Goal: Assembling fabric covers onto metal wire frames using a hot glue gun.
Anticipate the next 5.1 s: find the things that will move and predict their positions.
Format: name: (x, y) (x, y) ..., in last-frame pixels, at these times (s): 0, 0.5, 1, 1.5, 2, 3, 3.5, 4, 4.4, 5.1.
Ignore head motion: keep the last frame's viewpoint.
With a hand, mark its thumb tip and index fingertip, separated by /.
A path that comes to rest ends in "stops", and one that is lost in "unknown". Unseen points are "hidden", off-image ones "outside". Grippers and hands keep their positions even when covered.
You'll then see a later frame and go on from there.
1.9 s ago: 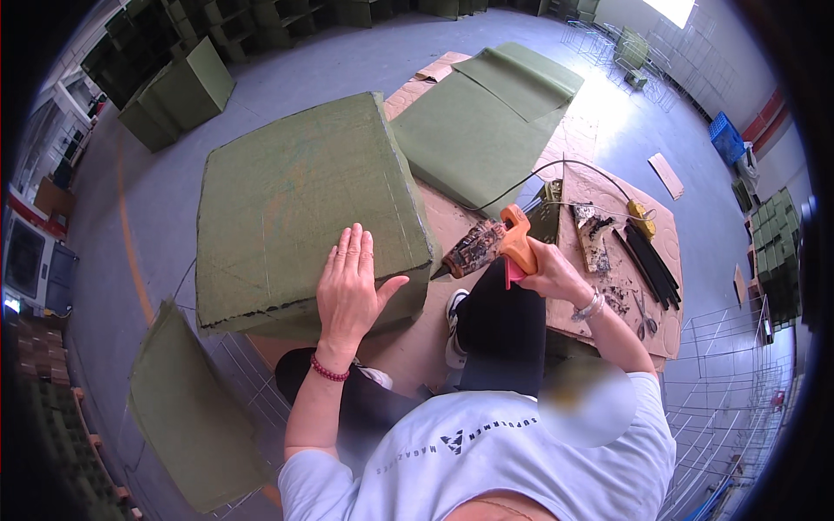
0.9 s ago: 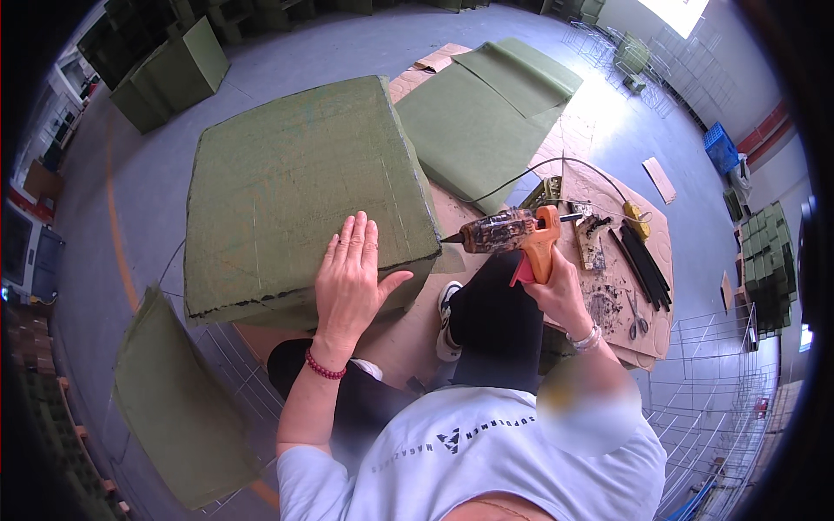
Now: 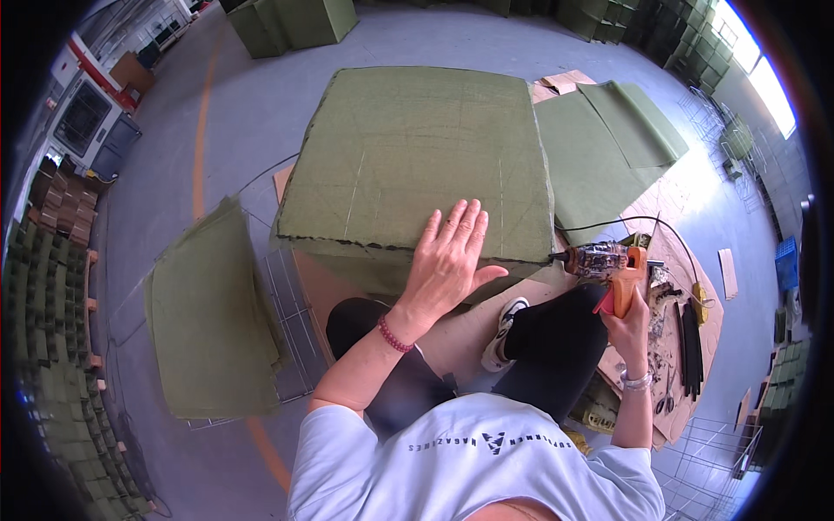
orange hot glue gun: (615, 267) (612, 251) (585, 264) (648, 164) (384, 170) (337, 90) (331, 63) (333, 101) (384, 192) (706, 248)
green fabric-covered wire frame box: (420, 180) (423, 177) (414, 176) (441, 162) (432, 159) (423, 168) (421, 165) (426, 164) (442, 167) (442, 167)
left hand: (508, 273)/(480, 215) (310, 216)/(284, 199) (286, 214)/(278, 208) (384, 255)/(365, 242) (391, 260)/(373, 251) (395, 267)/(385, 254) (396, 268)/(386, 255) (391, 263)/(382, 251) (361, 269)/(356, 267) (315, 244)/(317, 203)
right hand: (606, 309)/(615, 285) (607, 296)/(615, 269) (552, 291)/(558, 262) (616, 191)/(627, 185) (473, 201)/(472, 168) (412, 102)/(414, 83) (386, 77)/(390, 58) (421, 109)/(416, 82) (482, 201)/(471, 160) (685, 265)/(690, 267)

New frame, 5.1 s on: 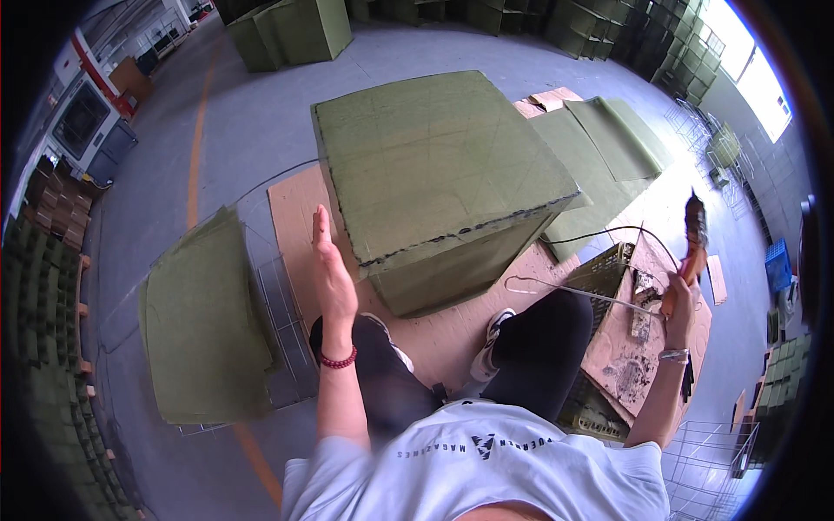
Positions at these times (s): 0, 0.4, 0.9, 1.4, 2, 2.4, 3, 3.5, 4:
orange hot glue gun: (691, 255) (487, 318) (406, 326) (434, 311) (695, 296) (666, 363) (641, 333) (652, 320) (652, 320)
green fabric-covered wire frame box: (440, 185) (440, 185) (440, 184) (442, 183) (449, 181) (449, 181) (449, 181) (435, 177) (444, 168)
left hand: (319, 245)/(321, 209) (310, 252)/(336, 227) (341, 258)/(348, 257) (347, 259)/(350, 258) (317, 254)/(331, 243) (408, 244)/(370, 188) (449, 252)/(411, 190) (461, 229)/(435, 186) (490, 226)/(472, 180)
right hand: (671, 274)/(676, 275) (501, 354)/(499, 357) (426, 350)/(424, 366) (458, 335)/(446, 351) (694, 309)/(678, 303) (656, 361)/(656, 364) (625, 334)/(623, 349) (546, 225)/(571, 179) (478, 215)/(491, 170)

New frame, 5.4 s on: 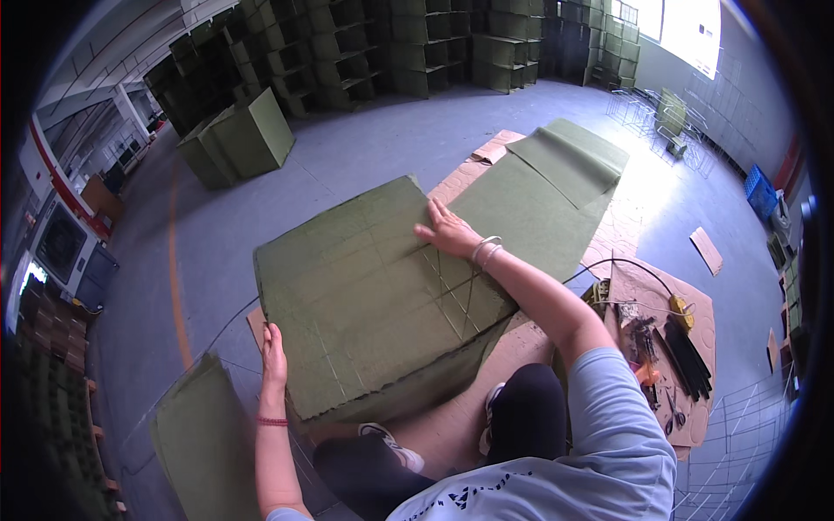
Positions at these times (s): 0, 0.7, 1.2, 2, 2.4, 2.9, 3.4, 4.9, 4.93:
green fabric-covered wire frame box: (378, 300) (390, 299) (393, 306) (382, 317) (390, 307) (390, 316) (377, 316) (370, 314) (369, 316)
left hand: (274, 325)/(269, 320) (261, 274)/(272, 282) (283, 230)/(281, 244) (278, 231)/(278, 261) (263, 267)/(257, 268) (285, 381)/(285, 369) (305, 383)/(268, 364) (271, 424)/(277, 389) (275, 425)/(278, 391)
right hand: (415, 227)/(432, 198) (423, 198)/(432, 205) (394, 184)/(410, 178) (357, 198)/(380, 201) (403, 200)/(424, 175) (479, 273)/(489, 240) (485, 321)/(496, 277) (528, 285)/(520, 265) (526, 289)/(519, 268)

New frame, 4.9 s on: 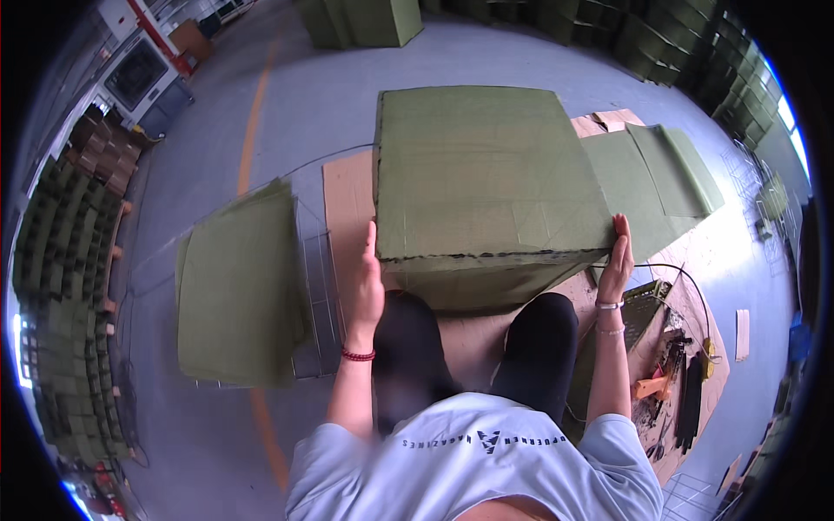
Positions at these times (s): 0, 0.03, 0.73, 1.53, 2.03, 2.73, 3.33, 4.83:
left hand: (336, 259)/(353, 229) (340, 261)/(354, 232) (359, 271)/(336, 234) (366, 266)/(353, 244) (364, 264)/(360, 271) (357, 271)/(355, 266) (379, 266)/(356, 220) (415, 394)/(425, 393)
right hand: (624, 235)/(620, 217) (621, 238)/(619, 220) (621, 259)/(613, 237) (587, 255)/(594, 242) (587, 253)/(594, 242) (636, 255)/(640, 238) (486, 265)/(512, 202) (476, 327)/(468, 289)

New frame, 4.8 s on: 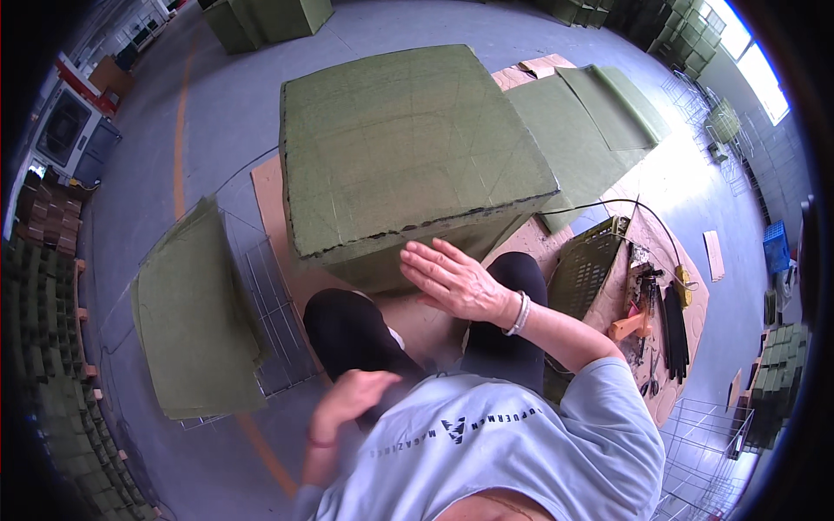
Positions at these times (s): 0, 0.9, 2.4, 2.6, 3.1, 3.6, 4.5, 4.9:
green fabric-covered wire frame box: (410, 159) (376, 154) (403, 164) (411, 164) (409, 158) (399, 152) (466, 139) (449, 119)
left hand: (377, 385)/(387, 380) (286, 184)/(274, 170) (285, 82)/(294, 92) (291, 91)/(275, 98) (277, 211)/(287, 211) (277, 201)/(280, 185) (358, 234)/(368, 232) (269, 117)/(279, 127)
right hand: (420, 304)/(399, 266) (472, 168)/(494, 118) (452, 44)/(453, 51) (470, 56)/(472, 66) (528, 139)/(520, 149) (482, 179)/(489, 137) (580, 82)/(585, 98) (573, 146)/(555, 158)

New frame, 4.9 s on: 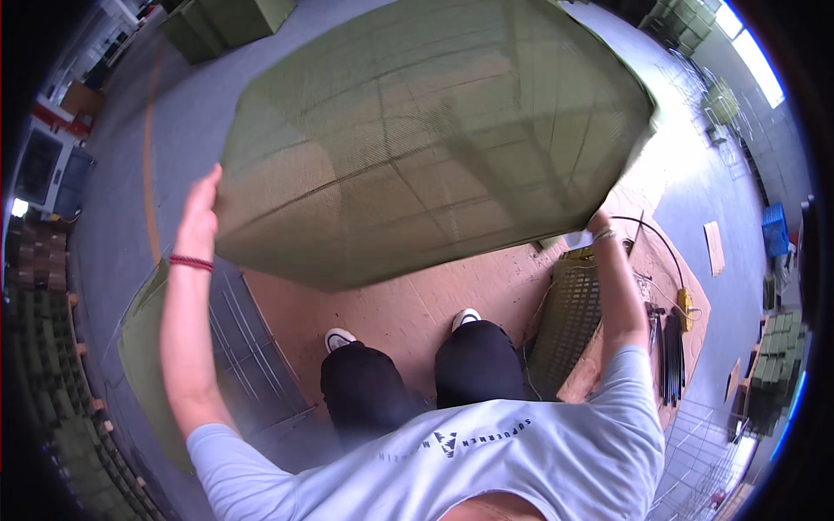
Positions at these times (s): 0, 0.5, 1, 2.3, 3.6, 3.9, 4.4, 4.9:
orange hot glue gun: (642, 362) (642, 362) (642, 362) (642, 362) (642, 362) (642, 362) (649, 388) (679, 403)
green fabric-covered wire frame box: (430, 146) (370, 118) (347, 142) (341, 215) (404, 244) (408, 233) (402, 258) (376, 237)
left hand: (218, 163)/(233, 169) (168, 26)/(160, 58) (310, 161)/(290, 174) (239, 261)/(235, 276) (365, 352)/(353, 347) (342, 343)/(329, 341) (348, 340)/(338, 333) (243, 216)/(242, 212)
right hand: (583, 164)/(560, 174) (514, 213)/(474, 212) (503, 190)/(475, 198) (484, 130)/(487, 134) (669, 313)/(668, 303) (636, 370)/(635, 372) (625, 337)/(624, 349) (672, 357)/(680, 336)

